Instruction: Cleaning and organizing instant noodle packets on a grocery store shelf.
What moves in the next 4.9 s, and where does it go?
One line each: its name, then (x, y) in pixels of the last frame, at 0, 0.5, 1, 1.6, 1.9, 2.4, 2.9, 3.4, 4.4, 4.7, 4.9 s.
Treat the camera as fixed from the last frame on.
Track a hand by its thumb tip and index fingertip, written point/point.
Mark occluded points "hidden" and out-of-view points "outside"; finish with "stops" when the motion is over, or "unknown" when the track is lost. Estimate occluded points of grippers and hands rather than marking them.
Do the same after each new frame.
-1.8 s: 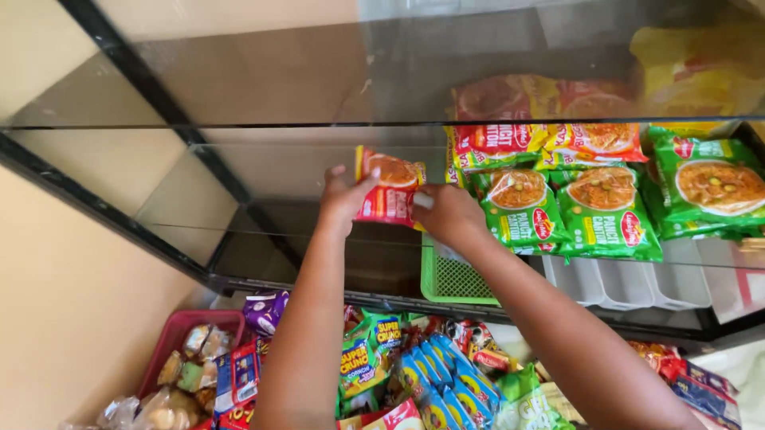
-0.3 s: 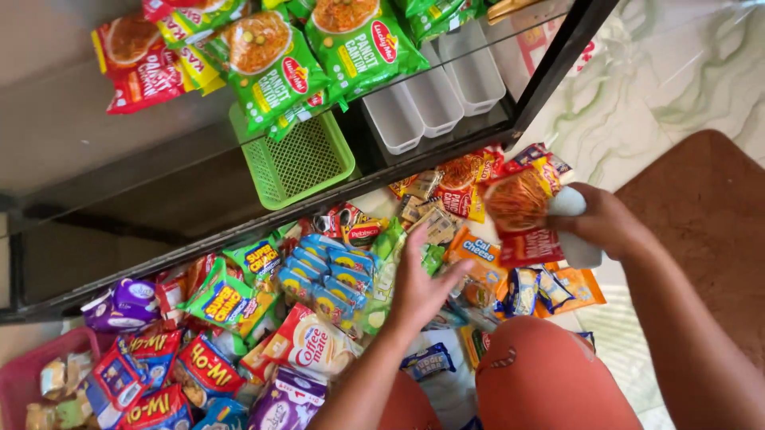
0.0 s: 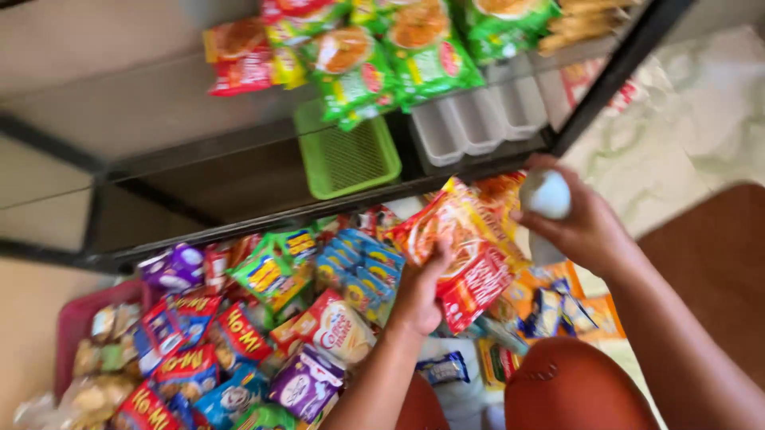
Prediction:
light blue cleaning cloth: (546, 203) (387, 224) (425, 210) (469, 178) (434, 199) (437, 203) (393, 223) (402, 215) (323, 165) (322, 86) (315, 73)
red and yellow Pancit Canton packet: (460, 253) (375, 265) (400, 273) (401, 273) (403, 283) (397, 260) (394, 287) (375, 250) (243, 162) (197, 58) (215, 51)
left hand: (444, 244)/(455, 218) (347, 255)/(375, 223) (394, 273)/(393, 235) (398, 285)/(393, 256) (397, 291)/(394, 257) (278, 289)/(350, 243) (407, 285)/(397, 255) (389, 267)/(377, 239) (229, 162)/(217, 148) (179, 70)/(162, 69) (202, 52)/(204, 60)
right hand: (515, 217)/(531, 167) (374, 244)/(384, 188) (404, 197)/(410, 198) (459, 163)/(458, 171) (420, 192)/(440, 197) (415, 199)/(425, 204) (358, 262)/(360, 232) (396, 222)/(407, 194) (318, 206)/(294, 151) (249, 93)/(230, 66) (249, 72)/(231, 53)

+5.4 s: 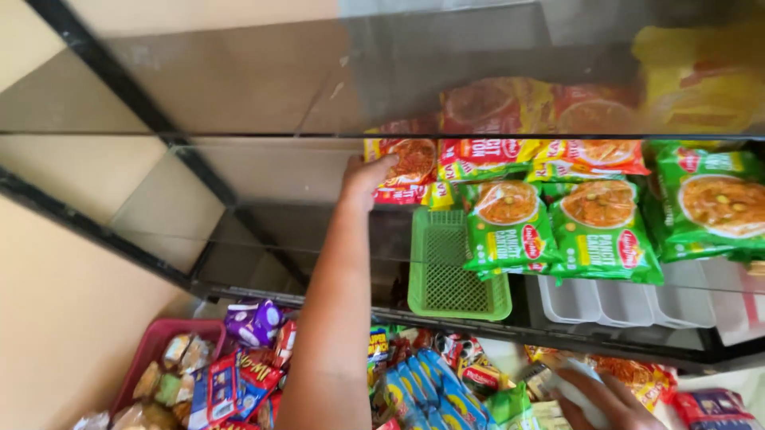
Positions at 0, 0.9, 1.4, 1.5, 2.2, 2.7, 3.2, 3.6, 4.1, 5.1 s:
light blue cleaning cloth: (574, 382) (533, 310) (656, 199) (643, 192) (712, 191) (725, 191) (719, 387) (639, 404) outside outside
red and yellow Pancit Canton packet: (400, 195) (440, 275) (472, 103) (481, 98) (487, 126) (489, 128) (515, 130) stops
red and yellow Pancit Canton packet: (402, 158) (443, 239) (596, 101) (588, 101) (570, 120) (573, 114) hidden hidden hidden (609, 111)
red and yellow Pancit Canton packet: (633, 380) (633, 380) (633, 380) (633, 380) (633, 380) (633, 380) (633, 380) (608, 394) outside outside
left hand: (396, 157)/(390, 153) (396, 220)/(434, 214) (439, 88)/(449, 86) (456, 82)/(457, 84) (511, 198)/(504, 100) (497, 201)/(504, 99) (522, 217)/(503, 148) outside outside outside
right hand: (556, 394)/(562, 368) (510, 260)/(510, 254) (666, 121)/(653, 102) (658, 117)/(662, 89) (608, 146)/(587, 108) (604, 164)/(594, 123) (705, 395)/(722, 378) (616, 396)/(659, 397) outside outside

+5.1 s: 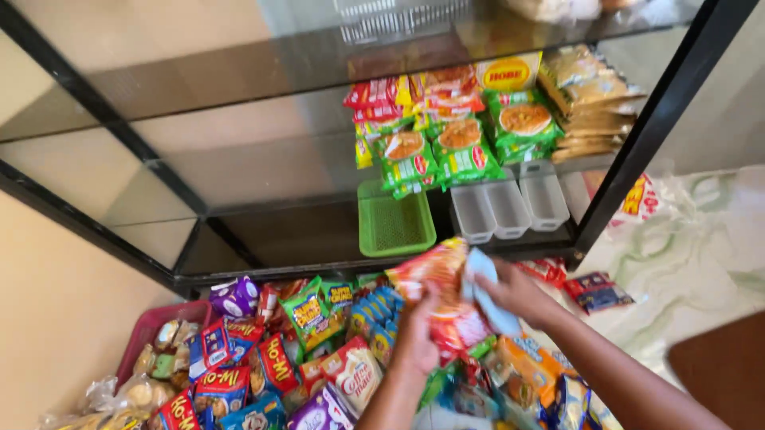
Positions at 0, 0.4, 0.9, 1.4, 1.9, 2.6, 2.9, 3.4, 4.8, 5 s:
light blue cleaning cloth: (488, 290) (521, 302) (476, 271) (426, 271) (436, 273) (455, 252) (434, 248) (434, 210) (553, 260) (538, 275)
red and yellow Pancit Canton packet: (442, 299) (460, 313) (420, 288) (415, 309) (405, 282) (401, 279) (396, 278) (375, 190) hidden hidden
left hand: (433, 283)/(442, 271) (393, 277)/(442, 273) (428, 298)/(429, 275) (426, 320)/(427, 293) (421, 305)/(421, 281) (395, 292)/(406, 276) (385, 280)/(399, 266) (361, 185)/(367, 177) unknown
right hand: (474, 270)/(477, 260) (493, 304)/(484, 281) (461, 260)/(461, 246) (421, 278)/(418, 256) (432, 260)/(435, 241) (438, 251)/(446, 234) (415, 259)/(419, 236) (436, 229)/(423, 189) (548, 265)/(555, 244) (539, 291)/(536, 275)

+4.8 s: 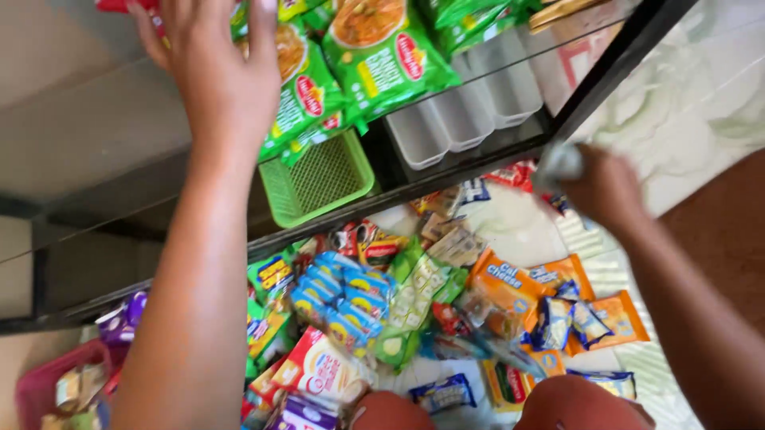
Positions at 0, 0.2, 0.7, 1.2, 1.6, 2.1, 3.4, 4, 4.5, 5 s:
light blue cleaning cloth: (558, 167) (525, 174) (499, 217) (519, 232) (582, 300) (489, 306) (288, 92) (380, 109) (565, 189) (573, 262)
small red Lucky Me noodle packet: (514, 177) (514, 177) (523, 189) (510, 235) (549, 287) (464, 389) (217, 118) (205, 129) (222, 156) (222, 156)
red and blue Ho-Mi noodle packet: (587, 190) (587, 190) (587, 190) (587, 190) (587, 190) (587, 190) hidden hidden (583, 179) (516, 247)
right hand: (552, 176)/(560, 145) (528, 194)/(522, 174) (519, 216)/(517, 193) (502, 261)/(516, 213) (571, 265)/(550, 249) (473, 342)/(484, 272) (331, 125)/(261, 82) (434, 143)/(382, 96) (558, 213)/(565, 172) (554, 254)/(558, 233)

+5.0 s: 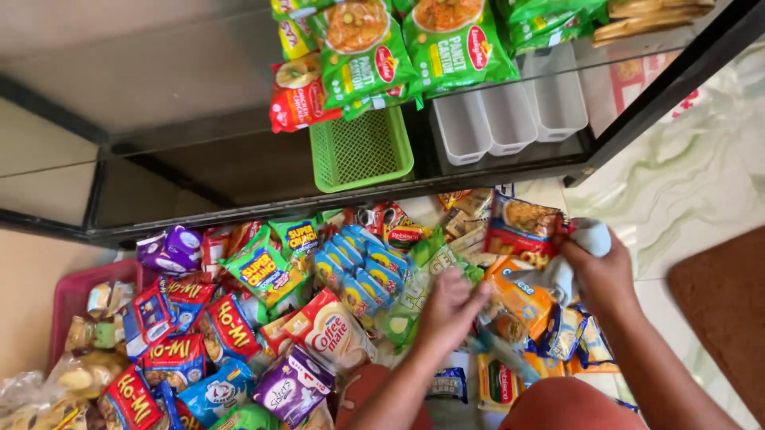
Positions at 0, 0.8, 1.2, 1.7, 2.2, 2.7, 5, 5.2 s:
light blue cleaning cloth: (574, 253) (423, 234) (431, 223) (404, 238) (382, 244) (397, 258) hidden (315, 127)
red and blue Ho-Mi noodle packet: (525, 232) (364, 264) (365, 281) (362, 292) (366, 303) (321, 261) hidden hidden
left hand: (481, 283)/(455, 260) (372, 249)/(376, 215) (407, 268)/(382, 241) (408, 291)/(380, 255) (409, 288)/(385, 252) (335, 250)/(323, 241) (281, 126)/(280, 120) (280, 135)/(277, 125)
right hand: (558, 243)/(565, 227) (396, 219)/(408, 196) (411, 206)/(430, 195) (373, 233)/(393, 222) (361, 251)/(370, 231) (364, 255)/(363, 221) unknown

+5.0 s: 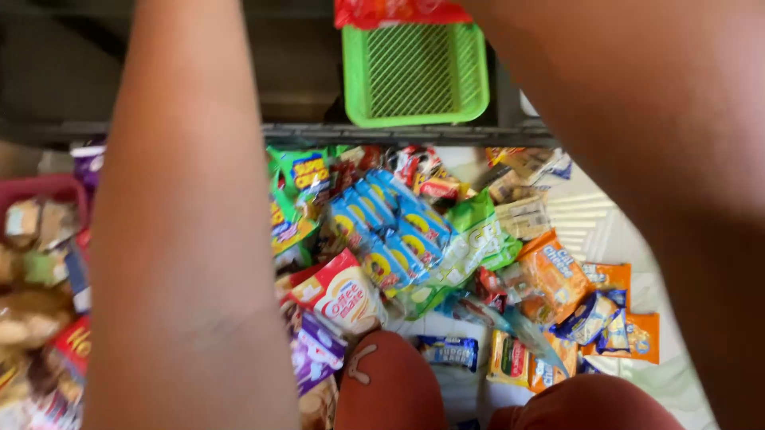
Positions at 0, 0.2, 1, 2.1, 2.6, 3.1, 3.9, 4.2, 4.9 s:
light blue cleaning cloth: hidden (432, 64) (486, 157) (565, 190) (512, 270) (494, 314) (544, 331) (642, 270) outside
red and yellow Pancit Canton packet: hidden hidden hidden (531, 249) (450, 265) (411, 205) (472, 295) (516, 197) outside
left hand: (320, 16)/(317, 4) (332, 43)/(330, 23) (466, 185)/(477, 168) (529, 273)/(510, 224) (483, 325)/(430, 236) (398, 255)/(428, 218) (396, 291)/(461, 234) (493, 282)/(392, 220) outside

